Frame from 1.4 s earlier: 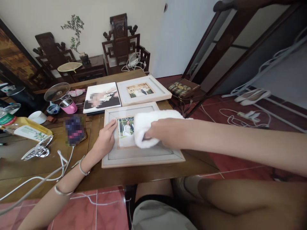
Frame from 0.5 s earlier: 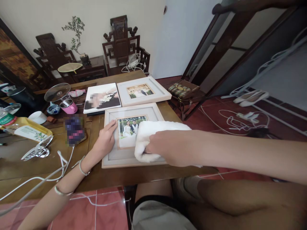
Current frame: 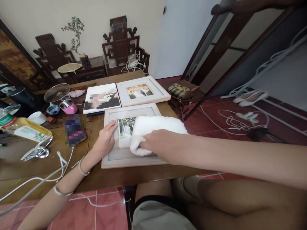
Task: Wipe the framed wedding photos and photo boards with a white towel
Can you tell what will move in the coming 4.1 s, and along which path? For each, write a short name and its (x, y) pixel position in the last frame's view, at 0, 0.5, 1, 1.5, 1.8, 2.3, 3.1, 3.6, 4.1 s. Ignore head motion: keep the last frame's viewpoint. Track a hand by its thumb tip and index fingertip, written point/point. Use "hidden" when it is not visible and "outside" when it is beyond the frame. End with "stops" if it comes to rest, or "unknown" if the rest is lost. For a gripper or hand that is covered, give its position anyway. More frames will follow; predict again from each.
white towel: (154, 132) (144, 137) (142, 108) (139, 138) (139, 115) (138, 139) (117, 109) (155, 102) (173, 144)
left hand: (110, 134)/(120, 124) (110, 134)/(119, 124) (111, 135)/(120, 124) (110, 134)/(119, 123) (114, 131)/(121, 121) (118, 126)/(120, 118) (117, 132)/(123, 129) (109, 135)/(120, 127) (113, 132)/(124, 127)
right hand: (157, 148)/(149, 152) (152, 159)/(140, 161) (144, 123)/(128, 122) (140, 160)/(131, 159) (142, 133)/(127, 128) (135, 160)/(130, 164) (120, 123)/(113, 124) (159, 113)/(147, 118) (196, 156)/(182, 168)

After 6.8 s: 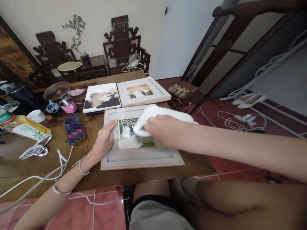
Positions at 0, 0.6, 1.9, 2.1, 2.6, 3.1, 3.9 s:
white towel: hidden (132, 128) (159, 140) (145, 112) (117, 110) (156, 102) (175, 152)
left hand: (111, 132)/(118, 123) (111, 124)/(114, 115) (120, 129)/(124, 123) (121, 129)/(125, 127) (119, 130)/(123, 124) (115, 129)/(121, 123) (119, 129)/(127, 122)

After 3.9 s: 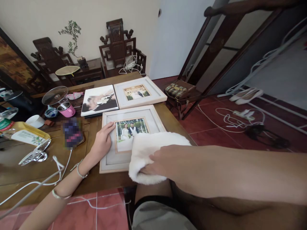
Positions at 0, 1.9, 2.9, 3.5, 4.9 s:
white towel: (156, 153) hidden (148, 135) (145, 120) (141, 152)
left hand: (109, 133)/(117, 126) (113, 129)/(115, 121) (115, 131)/(118, 124) stops

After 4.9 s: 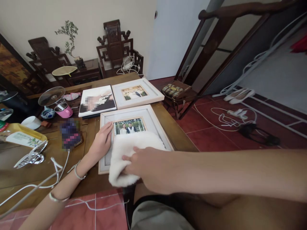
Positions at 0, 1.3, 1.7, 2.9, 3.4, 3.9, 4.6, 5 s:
white towel: (135, 154) (134, 126) (128, 128) (157, 116) (148, 155) (153, 123) (154, 151) (147, 118)
left hand: (111, 133)/(115, 124) (109, 133)/(113, 124) (108, 128)/(110, 121) (109, 136)/(116, 128) (108, 138)/(117, 127) (105, 139)/(115, 129) stops
right hand: (145, 178)/(127, 176) (142, 142)/(122, 140) (131, 148)/(114, 147) (159, 132)/(148, 132) (155, 187)/(143, 185) (153, 131)/(146, 133) (167, 180)/(160, 183) (151, 135)/(138, 134)

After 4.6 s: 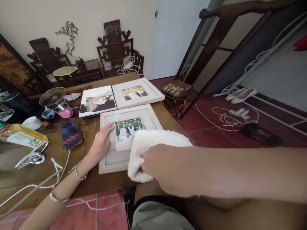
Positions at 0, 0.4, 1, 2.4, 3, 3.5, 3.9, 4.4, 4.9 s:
white towel: (155, 151) (148, 117) (151, 156) (133, 117) (137, 144) (136, 113) (134, 155) (129, 114) (138, 156)
left hand: (105, 137)/(116, 128) (104, 137)/(115, 129) (104, 137)/(116, 128) (113, 134)/(115, 126) (113, 134)/(115, 125) (111, 135)/(114, 126) (109, 134)/(113, 125) stops
right hand: (169, 180)/(162, 184) (152, 134)/(139, 133) (170, 179)/(157, 181) (142, 132)/(126, 131) (149, 160)/(137, 163) (142, 131)/(126, 130) (147, 176)/(135, 180) (135, 133)/(120, 131) (150, 184)/(131, 183)

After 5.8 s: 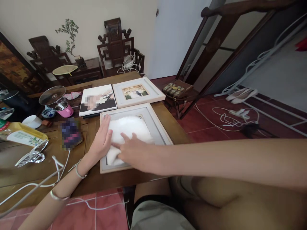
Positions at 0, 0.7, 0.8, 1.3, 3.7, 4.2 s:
white towel: (128, 135) (115, 113) (115, 113) (143, 105) (146, 117) (148, 115)
left hand: (111, 130)/(110, 116) (116, 134)/(118, 130) (116, 134)/(118, 129) (115, 134)/(116, 125) stops
right hand: (133, 158)/(123, 159) (118, 122)/(107, 123) (115, 124)/(107, 125) (148, 117)/(136, 118) (147, 130)/(139, 131) (151, 131)/(143, 131)

